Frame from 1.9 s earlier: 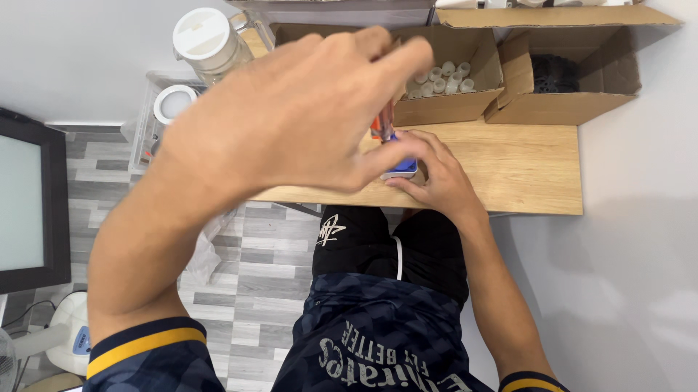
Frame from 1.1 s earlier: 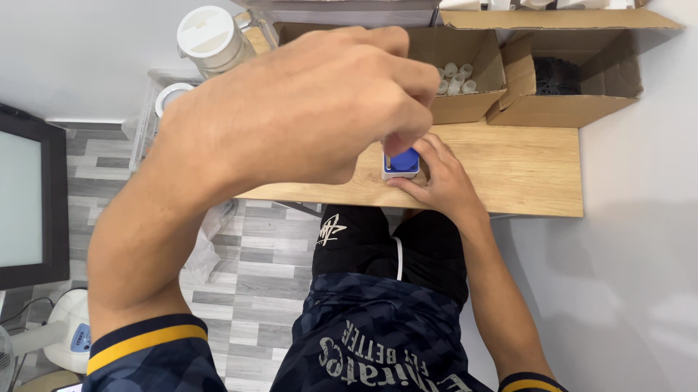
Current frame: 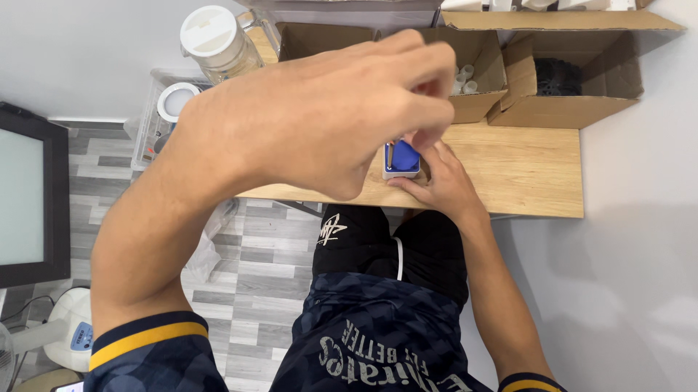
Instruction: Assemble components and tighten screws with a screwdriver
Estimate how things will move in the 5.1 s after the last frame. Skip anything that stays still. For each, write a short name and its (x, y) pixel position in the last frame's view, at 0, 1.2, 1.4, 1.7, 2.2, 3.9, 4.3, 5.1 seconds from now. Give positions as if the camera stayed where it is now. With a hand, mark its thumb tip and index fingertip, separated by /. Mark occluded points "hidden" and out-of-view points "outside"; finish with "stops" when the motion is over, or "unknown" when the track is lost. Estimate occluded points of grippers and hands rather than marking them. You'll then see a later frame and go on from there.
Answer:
orange-handled screwdriver: (390, 150) (397, 112) (393, 100) (403, 102) (417, 104) hidden (332, 22) (314, 23)
left hand: (356, 143)/(392, 150) (434, 119)/(440, 109) (423, 107)/(401, 39) (381, 75)/(434, 71) (395, 86)/(441, 94) unknown

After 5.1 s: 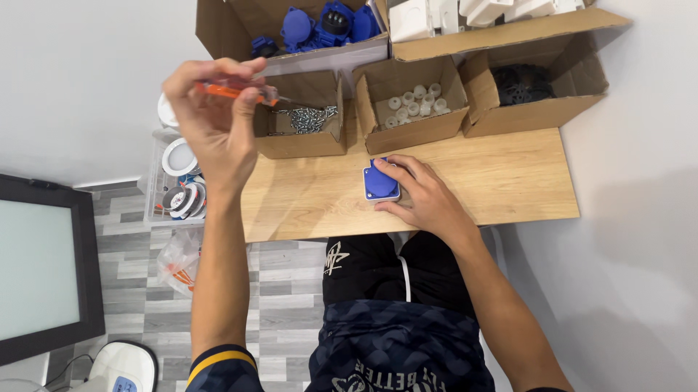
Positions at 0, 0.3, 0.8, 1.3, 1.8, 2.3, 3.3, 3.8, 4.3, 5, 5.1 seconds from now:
orange-handled screwdriver: (256, 95) (214, 108) (259, 196) (291, 196) (294, 198) (299, 198) (430, 194) (457, 151) (442, 132) (401, 134) (404, 132)
blue socket with white base: (382, 181) (382, 182) (380, 183) (380, 183) (380, 183) (380, 183) (380, 188) (380, 191) (381, 205) stops
small silver screw: hidden (331, 102) (393, 177) (409, 181) (409, 179) (412, 181) (401, 287) (388, 244) (375, 202) stops
left hand: (250, 85)/(215, 73) (195, 104)/(139, 99) (229, 209)/(176, 202) (265, 202)/(216, 196) (274, 204)/(222, 200) (282, 203)/(230, 195) (426, 196)/(450, 124) (365, 205)/(394, 175) (402, 229)/(392, 186) (408, 224)/(393, 187) (408, 224)/(393, 187)
right hand: (375, 209)/(378, 162) (375, 208)/(378, 163) (395, 194)/(400, 158) (403, 183)/(407, 176) (403, 179)/(410, 172) (407, 181)/(415, 177) (444, 207)/(451, 148) (448, 143)/(502, 65) (424, 132)/(492, 61) (402, 138)/(421, 66) (405, 133)/(420, 60)

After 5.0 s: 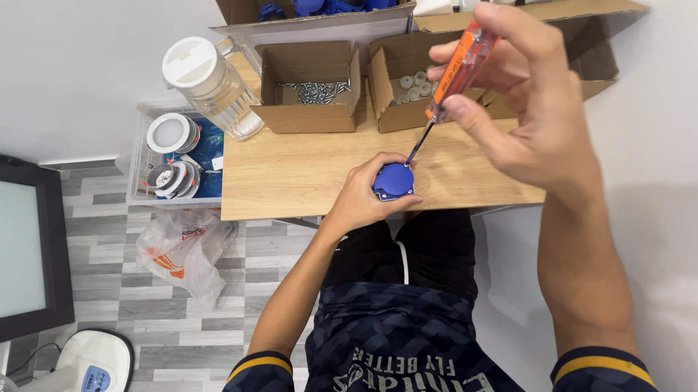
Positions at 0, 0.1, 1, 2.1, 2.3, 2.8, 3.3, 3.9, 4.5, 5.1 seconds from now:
orange-handled screwdriver: (447, 93) (450, 91) (431, 87) (431, 90) (436, 97) (432, 88) (434, 95) (425, 95) (416, 102) (429, 100)
left hand: (421, 201)/(407, 164) (421, 201)/(407, 163) (421, 201)/(407, 165) (419, 203)/(407, 166) (419, 203)/(407, 165) (419, 203)/(406, 166) (419, 203)/(406, 165) (413, 206)/(406, 163) (406, 208)/(407, 167) (405, 208)/(407, 167)
right hand: (443, 99)/(484, 16) (446, 95)/(482, 10) (427, 103)/(411, 9) (416, 83)/(419, 17) (443, 102)/(419, 14) (386, 84)/(420, 15) (442, 110)/(416, 26) (394, 102)/(414, 29) (400, 107)/(392, 44) (403, 102)/(408, 41)

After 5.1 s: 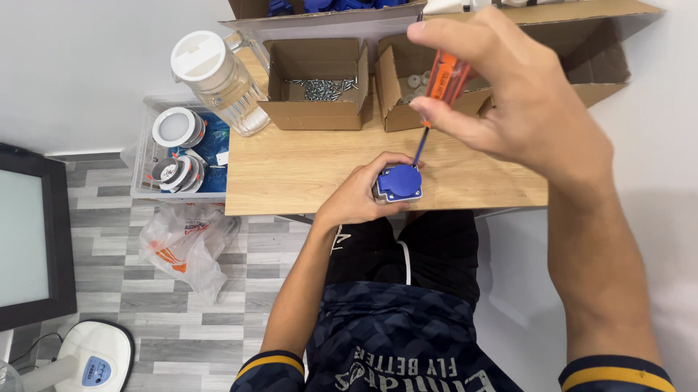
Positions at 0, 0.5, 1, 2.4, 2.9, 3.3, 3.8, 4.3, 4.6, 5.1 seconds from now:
orange-handled screwdriver: (438, 96) (441, 107) (447, 102) (441, 105) (431, 110) (433, 100) (442, 110) (435, 106) (445, 102) (441, 105)
right hand: (412, 98)/(419, 35) (395, 85)/(436, 47) (437, 117)/(433, 43) (410, 115)/(432, 40) (384, 103)/(431, 47) (417, 122)/(434, 35) (389, 98)/(451, 47) (438, 123)/(435, 47) (412, 126)/(445, 31) (400, 97)/(454, 40)

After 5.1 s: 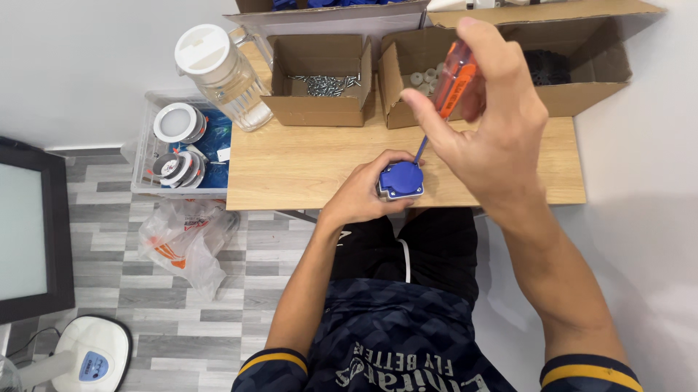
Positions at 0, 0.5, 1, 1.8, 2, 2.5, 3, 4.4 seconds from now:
orange-handled screwdriver: (447, 98) (447, 105) (469, 166) (498, 206) (481, 191) (482, 189) (477, 183) (450, 174)
blue socket with white base: (400, 180) (401, 179) (386, 186) (274, 223) (252, 216) (172, 193) (205, 164) hidden
small silver screw: (416, 163) (397, 172) hidden hidden hidden hidden hidden hidden
left hand: (412, 204)/(413, 162) (409, 204)/(411, 159) (397, 201)/(386, 165) (247, 196)/(288, 183) (225, 196)/(267, 191) (161, 195)/(173, 185) (215, 175)/(197, 156) outside
right hand: (405, 90)/(462, 32) (441, 129)/(468, 17) (446, 181)/(499, 145) (506, 174)/(469, 153) (483, 154)/(451, 149) (493, 148)/(469, 142) (490, 147)/(466, 141) (440, 156)/(427, 136)

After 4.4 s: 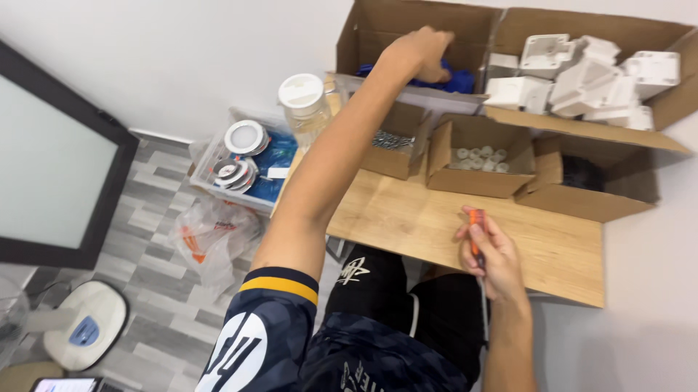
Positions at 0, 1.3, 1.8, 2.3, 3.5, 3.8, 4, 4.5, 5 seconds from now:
orange-handled screwdriver: (478, 248) (480, 236) (483, 232) (492, 226) stops
blue socket with black terminal core: hidden (402, 184) (415, 220) stops
black rubber gasket: hidden hidden hidden hidden hidden hidden (620, 169) (450, 238) (425, 250)
left hand: (447, 78)/(447, 49) (417, 202)/(408, 159) (429, 233)/(416, 204) (431, 236)/(416, 212) (433, 232)/(414, 213) (433, 232)/(415, 213) (434, 233)/(414, 213) (412, 235)/(415, 216) (406, 250)/(411, 260)
right hand: (472, 229)/(464, 209) (467, 232)/(465, 225) (455, 230)/(455, 213) (463, 224)/(465, 205) (567, 173)/(571, 169) (595, 172)/(601, 147) (615, 172)/(623, 164) (467, 246)/(474, 229) (444, 254)/(448, 245)

